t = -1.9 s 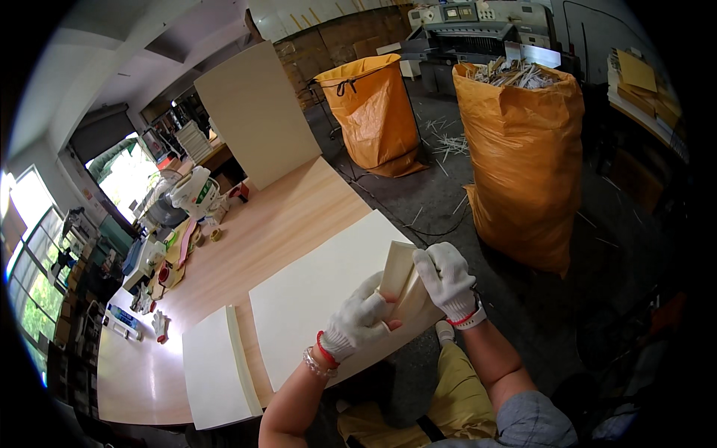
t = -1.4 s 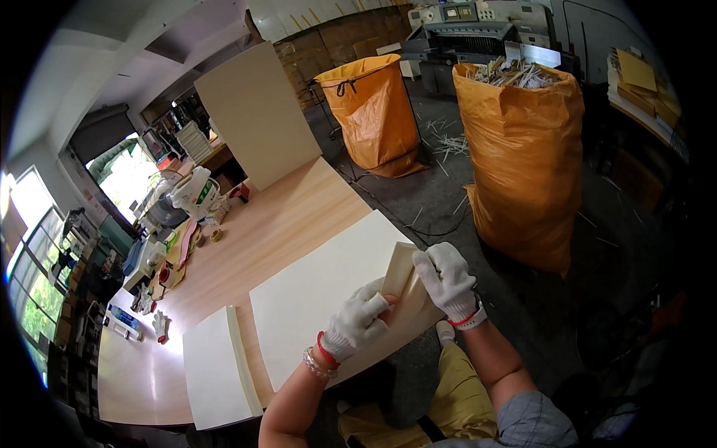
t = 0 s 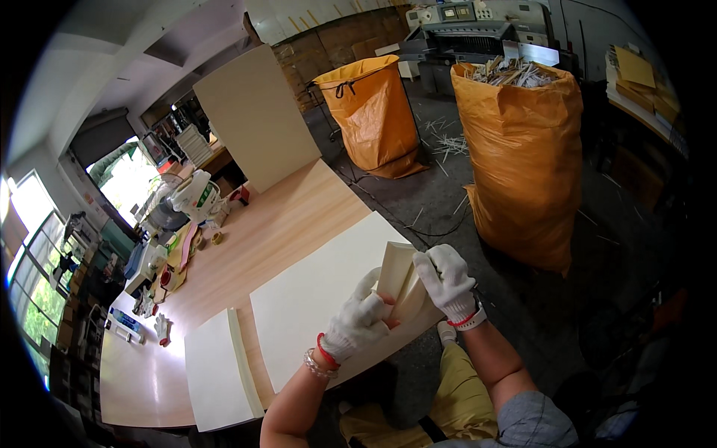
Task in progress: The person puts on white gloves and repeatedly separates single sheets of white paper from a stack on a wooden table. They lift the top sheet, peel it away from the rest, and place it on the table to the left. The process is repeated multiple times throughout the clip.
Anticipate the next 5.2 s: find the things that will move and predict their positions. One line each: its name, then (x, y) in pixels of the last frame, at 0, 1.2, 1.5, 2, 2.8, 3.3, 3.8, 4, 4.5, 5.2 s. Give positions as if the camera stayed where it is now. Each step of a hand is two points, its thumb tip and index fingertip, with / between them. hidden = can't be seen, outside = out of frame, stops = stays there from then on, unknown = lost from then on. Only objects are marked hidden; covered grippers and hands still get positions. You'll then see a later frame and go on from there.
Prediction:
batch of white paper sheets: (339, 292) (340, 292) (341, 292) (340, 292) (336, 294) (312, 302) (171, 308) (169, 315) (175, 297) (218, 371)
left hand: (390, 322)/(394, 300) (391, 320)/(395, 302) (384, 319)/(395, 304) (386, 318)/(395, 301) (388, 315)/(392, 298) (354, 303)/(345, 270) (167, 343)/(134, 332) (154, 348)/(128, 341) (205, 347)/(169, 339) (222, 427)/(214, 417)
right hand: (422, 268)/(416, 256) (424, 267)/(416, 257) (423, 267)/(416, 254) (423, 268)/(417, 262) (420, 291)/(417, 280) (392, 316)/(389, 295) (299, 398)/(285, 380) (301, 398)/(287, 380) (262, 383)/(253, 362) (267, 413)/(260, 386)

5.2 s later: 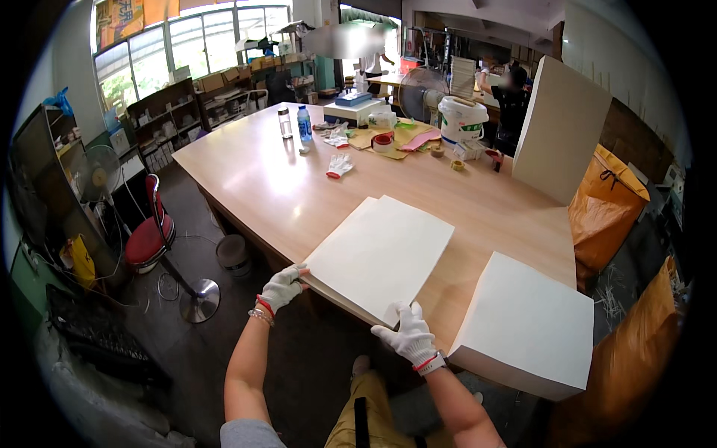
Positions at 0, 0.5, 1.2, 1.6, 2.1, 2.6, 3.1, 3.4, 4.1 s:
batch of white paper sheets: (529, 319) (529, 319) (529, 319) (529, 319) (539, 318) (547, 320) stops
left hand: (303, 285)/(309, 272) (295, 276)/(299, 271) (287, 272)/(292, 262) (364, 250)/(362, 231) (547, 370)/(552, 365) (547, 366)/(550, 360) (545, 372)/(559, 357) (544, 375)/(564, 361) (549, 375)/(569, 360)
right hand: (378, 327)/(400, 304) (374, 329)/(393, 305) (397, 359)/(406, 336) (576, 385)/(580, 381) (584, 362)/(588, 371) (590, 357)/(598, 348) stops

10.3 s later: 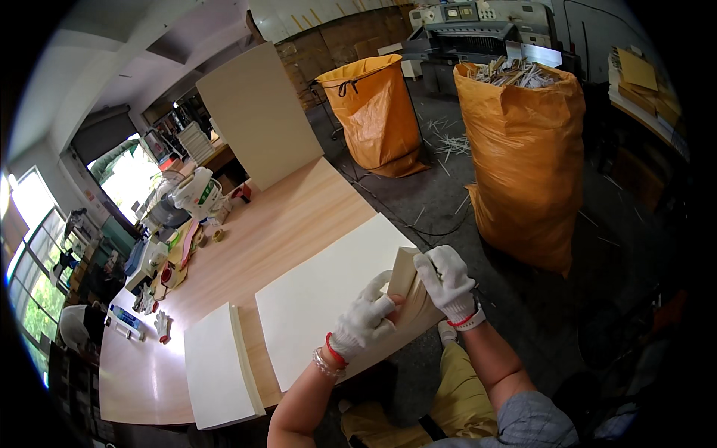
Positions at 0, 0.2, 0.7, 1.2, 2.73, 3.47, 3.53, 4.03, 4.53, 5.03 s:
batch of white paper sheets: (342, 293) (341, 294) (342, 294) (342, 294) (341, 294) (179, 315) (181, 320) (185, 335) (192, 330) (160, 300)
left hand: (388, 320)/(395, 306) (396, 322)/(399, 306) (387, 318)/(402, 299) (398, 321)/(402, 302) (405, 314)/(400, 281) (171, 352)/(143, 343) (168, 358)/(140, 352) (173, 372)/(150, 368) (164, 357)/(145, 353) (127, 322)/(107, 314)
right hand: (420, 266)/(419, 261) (421, 266)/(418, 260) (422, 264)/(426, 265) (424, 264)/(424, 262) (405, 314)/(400, 297) (304, 398)/(289, 378) (304, 398)/(289, 378) (305, 398)/(284, 354) (308, 394)/(286, 354) (300, 394)/(283, 350)

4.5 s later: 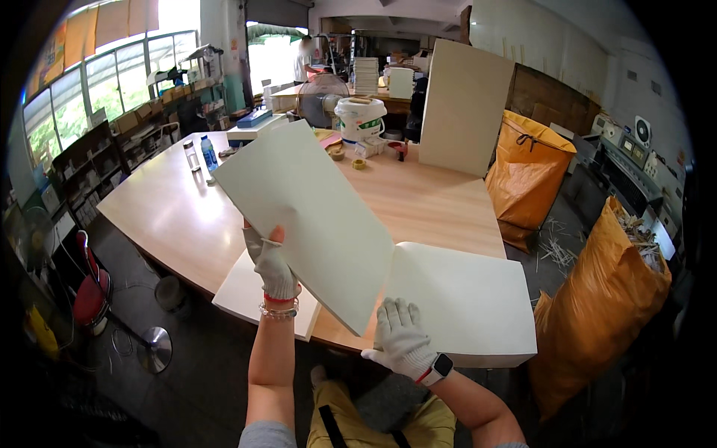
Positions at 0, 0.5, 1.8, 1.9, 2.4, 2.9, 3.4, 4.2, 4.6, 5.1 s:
batch of white paper sheets: (311, 222) (307, 174) (279, 265) stops
thick stack of white paper: (459, 302) (459, 302) (459, 302) (459, 302) (459, 302) (459, 302) (464, 308) (480, 302) stops
left hand: (277, 225)/(253, 204) (275, 165)/(254, 139) (221, 303)/(219, 287) (219, 302)/(219, 290) (217, 300)/(217, 293) (295, 308)/(294, 283) (369, 321)/(359, 298) (481, 348)/(484, 342) (483, 344)/(483, 338) (485, 348)/(492, 332)
right hand: (366, 352)/(385, 307) (363, 348)/(385, 303) (293, 333)/(303, 317) (294, 334)/(303, 317) (293, 334)/(301, 319) (452, 361)/(457, 349) (523, 354)/(527, 343) (523, 327)/(533, 337) (529, 321)/(535, 309) (532, 325)/(539, 315)

